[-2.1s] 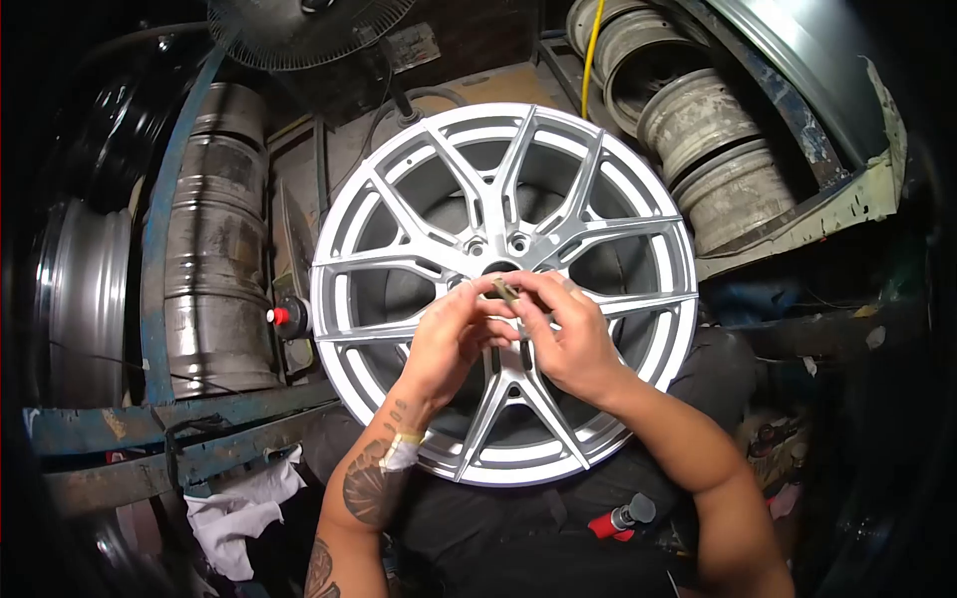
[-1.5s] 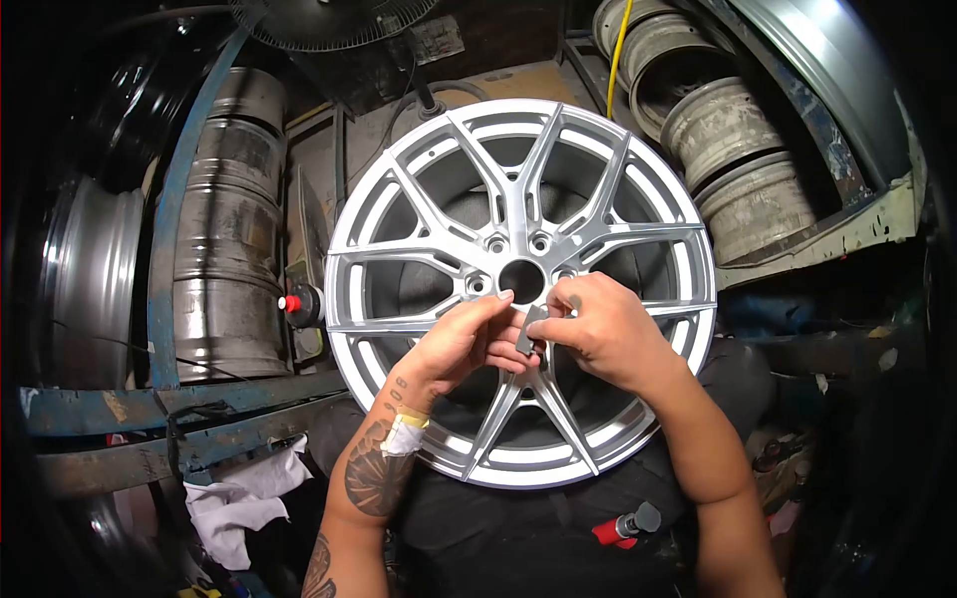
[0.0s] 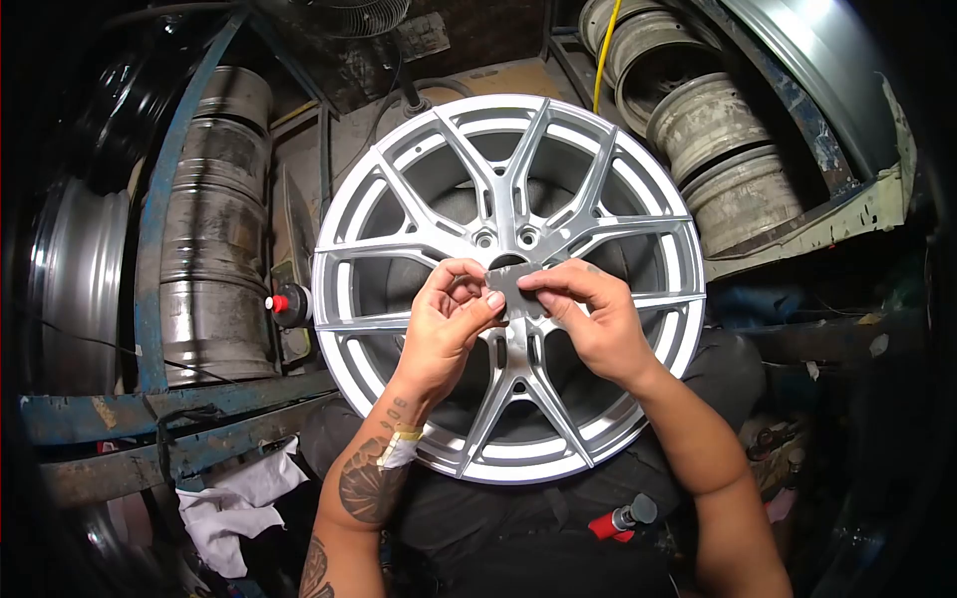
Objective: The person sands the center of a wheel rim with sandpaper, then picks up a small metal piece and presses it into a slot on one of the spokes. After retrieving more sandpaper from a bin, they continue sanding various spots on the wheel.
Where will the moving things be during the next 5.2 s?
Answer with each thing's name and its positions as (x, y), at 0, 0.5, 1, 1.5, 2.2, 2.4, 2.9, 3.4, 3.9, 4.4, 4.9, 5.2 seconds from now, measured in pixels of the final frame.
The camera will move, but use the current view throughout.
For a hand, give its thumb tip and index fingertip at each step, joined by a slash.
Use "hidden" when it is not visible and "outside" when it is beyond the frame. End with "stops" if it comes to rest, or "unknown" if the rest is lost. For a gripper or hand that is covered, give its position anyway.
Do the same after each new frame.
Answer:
small gray sandpaper piece: (516, 287) (522, 292) (453, 307) hidden hidden hidden hidden hidden hidden hidden hidden hidden
left hand: (497, 299)/(482, 273) (503, 305)/(483, 286) (410, 337)/(413, 334) (379, 497)/(381, 494) (315, 492)/(317, 490) (346, 489)/(344, 481) (336, 487)/(336, 494) (318, 506)/(338, 516) (422, 505)/(430, 492) (406, 514)/(411, 504) (341, 543)/(328, 540) (343, 530)/(329, 530)
right hand: (541, 304)/(527, 276) (544, 289)/(538, 249) (522, 307)/(495, 290) (643, 268)/(649, 274) (633, 314)/(629, 303) stops

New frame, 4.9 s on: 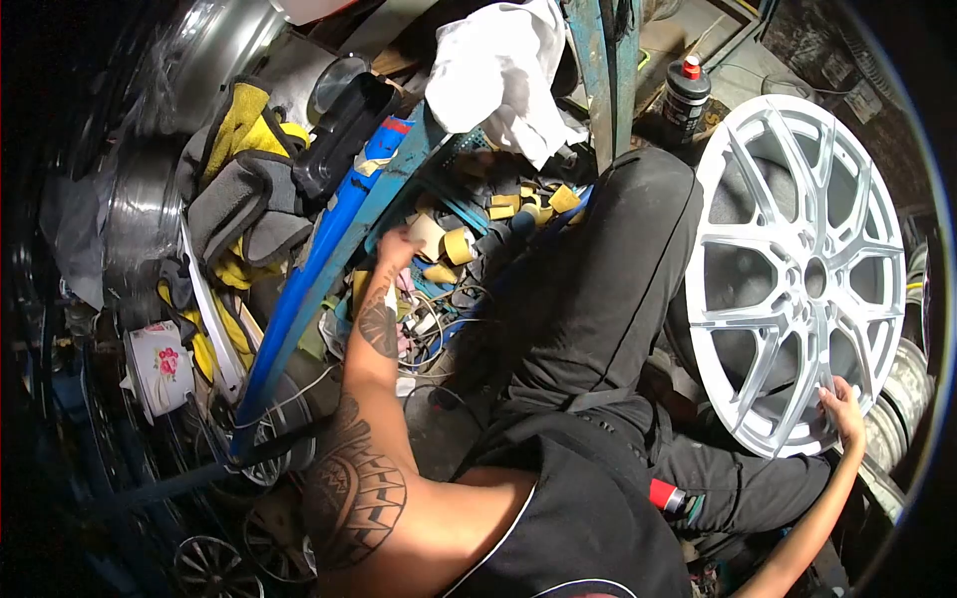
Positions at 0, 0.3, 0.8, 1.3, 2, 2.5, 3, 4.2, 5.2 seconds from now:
tan sandpaper sheet: (425, 236) (433, 235) (443, 261) (458, 278) (417, 248) stops
curled yellow sandpaper roll: (459, 245) (459, 245) (471, 263) (491, 269) (491, 269) (474, 261) (468, 256) stops
left hand: (424, 243)/(413, 230) (438, 237)/(425, 224) (471, 281)/(454, 277) (473, 286)/(453, 271) (418, 261)/(400, 259) (479, 277)/(469, 275) (452, 270)/(447, 260) (423, 265)/(419, 248) (532, 315)/(541, 298)

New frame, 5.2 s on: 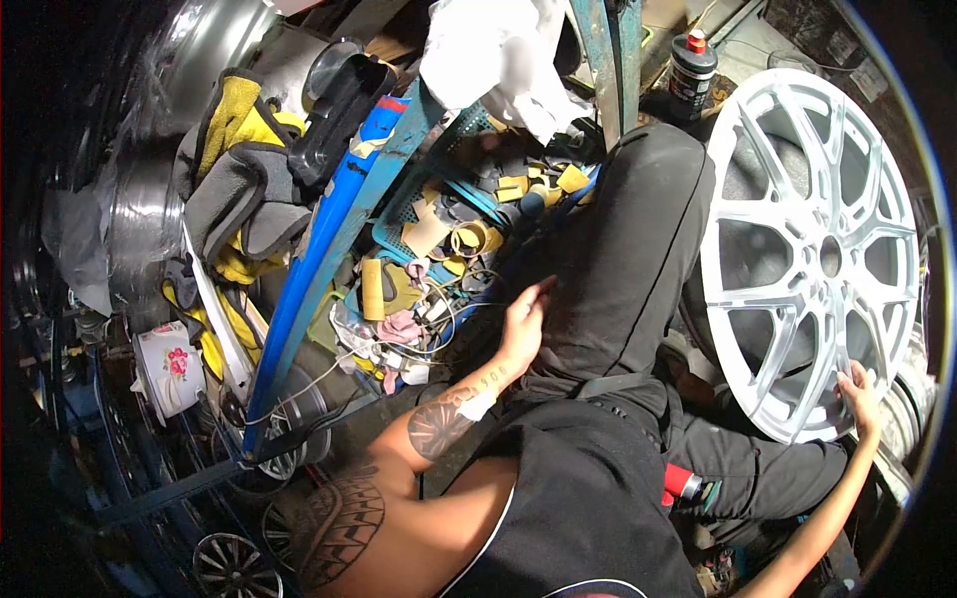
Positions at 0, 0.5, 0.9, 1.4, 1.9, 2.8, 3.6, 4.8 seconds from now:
left hand: (544, 297)/(552, 280) (511, 328)/(506, 320) (443, 245)/(438, 245) (483, 258)/(475, 219) (431, 219)/(401, 201) (486, 233)/(476, 241) (451, 250)/(444, 253) (466, 232)/(458, 223)

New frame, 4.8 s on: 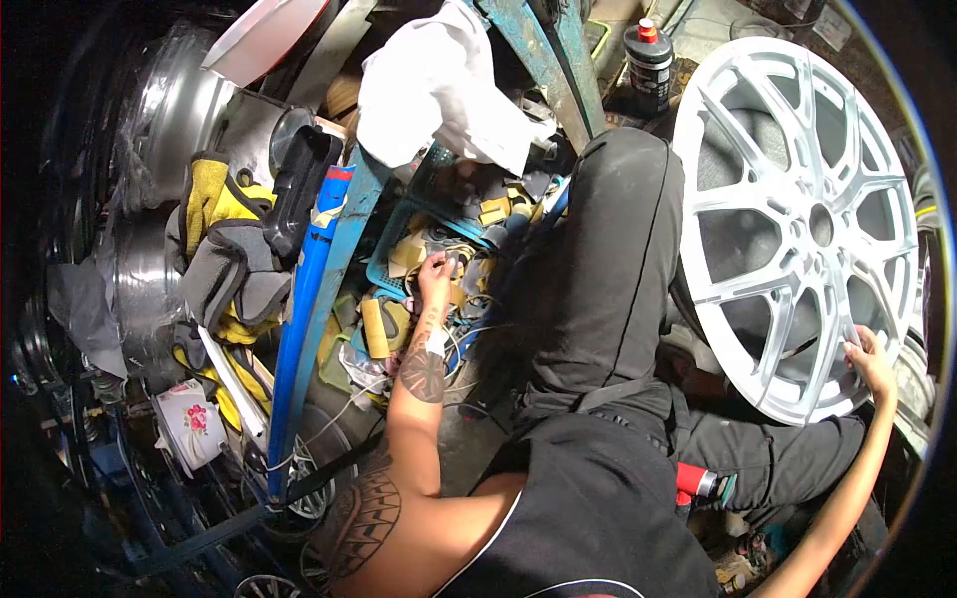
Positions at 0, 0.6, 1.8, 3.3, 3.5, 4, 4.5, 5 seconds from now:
left hand: (455, 261)/(447, 254) (451, 275)/(442, 267) (544, 307)/(561, 309) (548, 323)/(569, 336) (547, 326)/(558, 327) (535, 329)/(544, 314) (523, 290)/(545, 288) (531, 275)/(537, 251)

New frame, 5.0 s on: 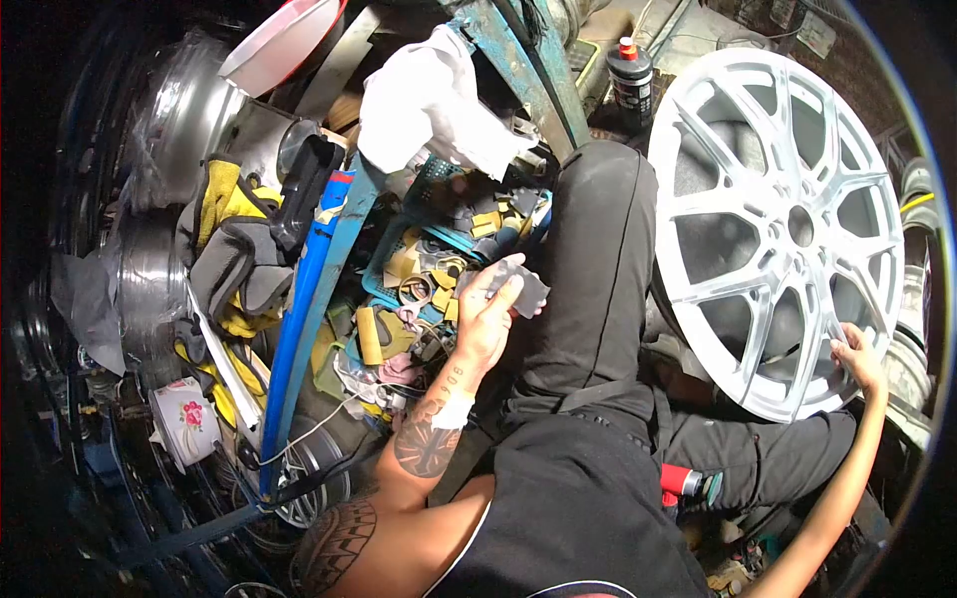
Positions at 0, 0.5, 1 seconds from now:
left hand: (513, 277)/(519, 256) (495, 310)/(503, 319) (482, 250)/(462, 219)

